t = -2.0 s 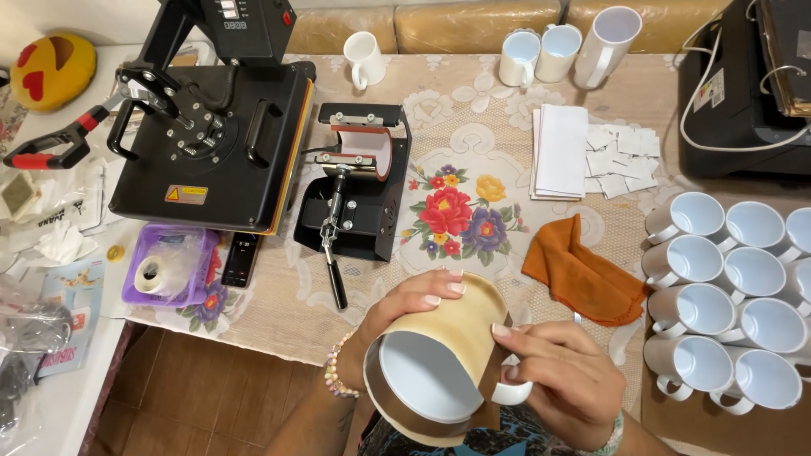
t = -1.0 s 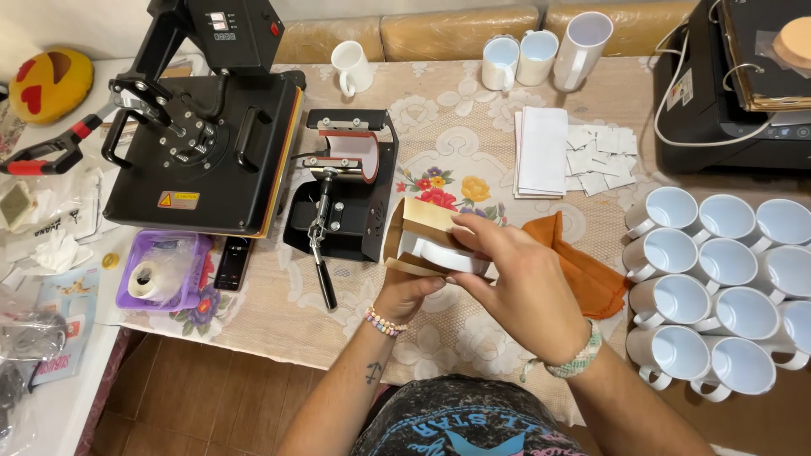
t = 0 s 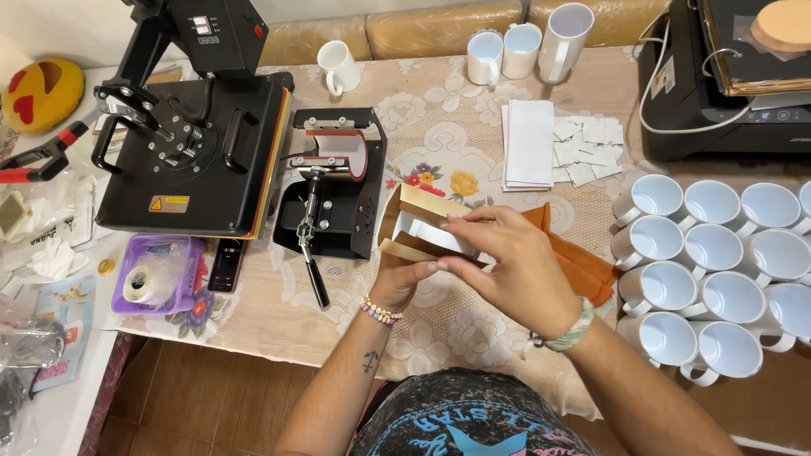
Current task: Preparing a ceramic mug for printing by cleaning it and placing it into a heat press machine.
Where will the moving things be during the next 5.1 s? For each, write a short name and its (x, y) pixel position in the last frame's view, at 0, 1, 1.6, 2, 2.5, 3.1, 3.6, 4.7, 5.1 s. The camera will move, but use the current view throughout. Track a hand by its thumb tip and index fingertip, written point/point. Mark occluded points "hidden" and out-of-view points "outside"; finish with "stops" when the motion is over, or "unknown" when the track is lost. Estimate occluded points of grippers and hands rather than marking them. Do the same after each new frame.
white mug wrapped in tan sheet: (428, 228) (336, 250) (303, 234) (308, 232) (300, 238) (314, 238) (322, 229) (394, 160) (397, 161)
black mug press lever: (316, 281) (316, 281) (316, 281) (316, 281) (316, 281) (316, 281) (316, 281) (335, 275) (342, 278)
left hand: (445, 263)/(440, 216) (363, 285)/(351, 249) (316, 274)/(319, 245) (328, 265)/(320, 212) (319, 275)/(301, 206) (339, 279)/(336, 224) (348, 270)/(351, 236) (320, 299)/(339, 283) (335, 298)/(348, 286)
right hand: (445, 270)/(450, 209) (357, 277)/(355, 261) (311, 261)/(312, 251) (319, 252)/(316, 245) (330, 263)/(323, 257) (322, 264)/(327, 248) (330, 246)/(328, 234) (399, 163)/(400, 153) (402, 163)/(402, 151)

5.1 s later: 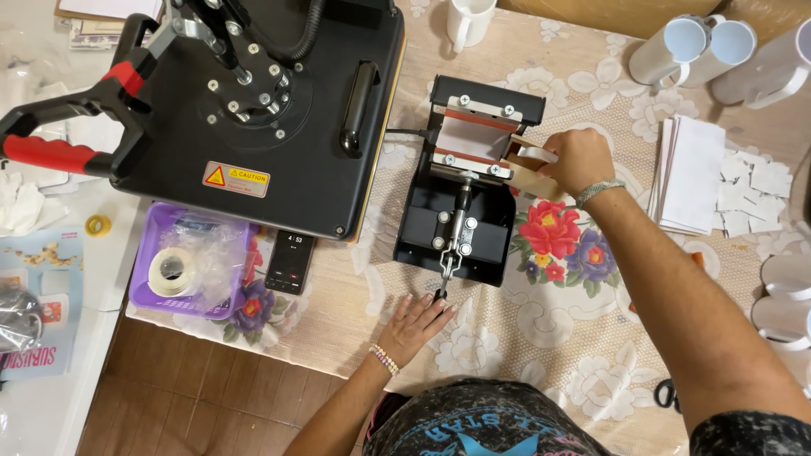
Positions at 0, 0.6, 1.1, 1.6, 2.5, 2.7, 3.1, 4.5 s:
white mug wrapped in tan sheet: (537, 166) (564, 176) (512, 246) (487, 250) (535, 165) (533, 166) (528, 165) (467, 137)
black mug press lever: (441, 295) (436, 306) hidden hidden (437, 301) (436, 303) (438, 299) (432, 355)
left hand: (433, 319)/(453, 309) (427, 337)/(445, 312) (528, 306)/(478, 195) (509, 308)/(454, 203) (400, 324)/(444, 317) (401, 322)/(446, 316) (402, 325)/(447, 316) (466, 380)/(450, 337)
right hand: (544, 171)/(546, 155) (575, 185)/(582, 170) (542, 288)/(564, 261) (527, 287)/(545, 266) (541, 168)/(547, 160) (537, 171)/(544, 158) (534, 170)/(537, 159) (481, 146)/(479, 142)

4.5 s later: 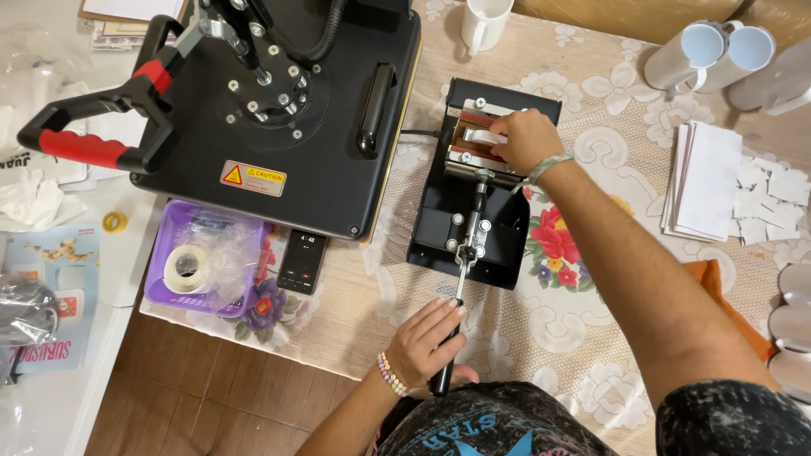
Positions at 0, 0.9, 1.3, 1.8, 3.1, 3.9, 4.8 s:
white mug wrapped in tan sheet: (483, 139) (499, 137) stops
black mug press lever: (447, 355) (490, 169) (483, 175) (483, 175) (484, 161) stops
orange cloth: (725, 301) (725, 301) (725, 301) (725, 301) (724, 340) outside (646, 296)
left hand: (483, 380)/(466, 337) (506, 182)/(495, 199) (458, 69)/(453, 56) (402, 18)/outside (518, 149)/(499, 126) (504, 162)/(495, 152) (510, 160)/(498, 149)
right hand: (498, 148)/(495, 144) (670, 224)/(670, 209) (667, 262)/(664, 248) (677, 292)/(675, 280) (662, 311)/(721, 295) outside (592, 272)/(587, 254)

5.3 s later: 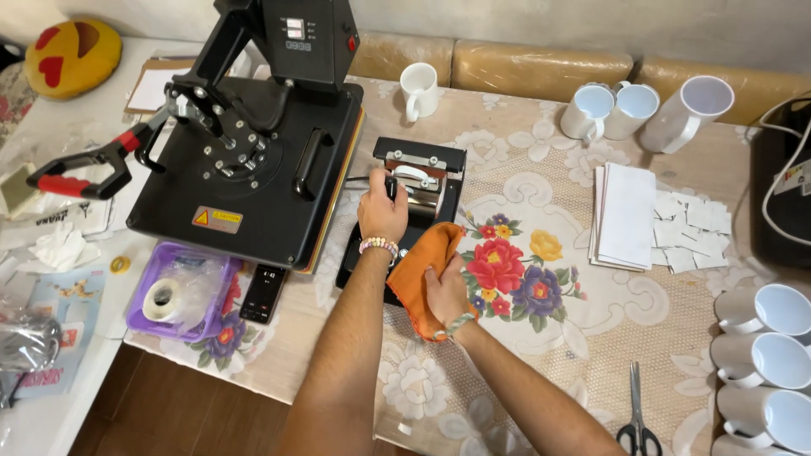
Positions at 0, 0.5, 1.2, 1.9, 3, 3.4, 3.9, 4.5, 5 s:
orange cloth: (423, 274) (422, 266) (425, 271) (435, 257) stops
right hand: (426, 266)/(450, 251) (423, 261)/(446, 248) (424, 259)/(443, 256) (440, 238)/(452, 249) stops

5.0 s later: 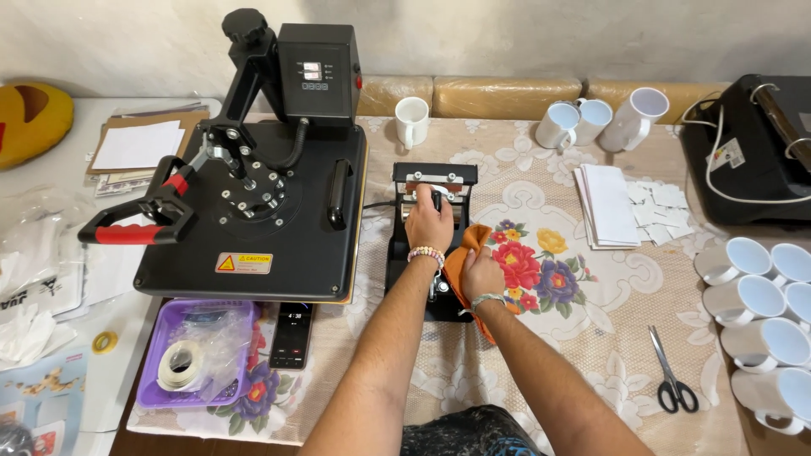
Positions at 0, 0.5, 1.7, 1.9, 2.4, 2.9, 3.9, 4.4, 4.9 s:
right hand: (469, 250)/(478, 260) (470, 250)/(478, 261) (468, 249)/(477, 260) (467, 251)/(477, 261) (467, 249)/(477, 259) (469, 254)/(485, 243) (469, 254)/(475, 239) (469, 255)/(482, 234) (469, 254)/(476, 241)

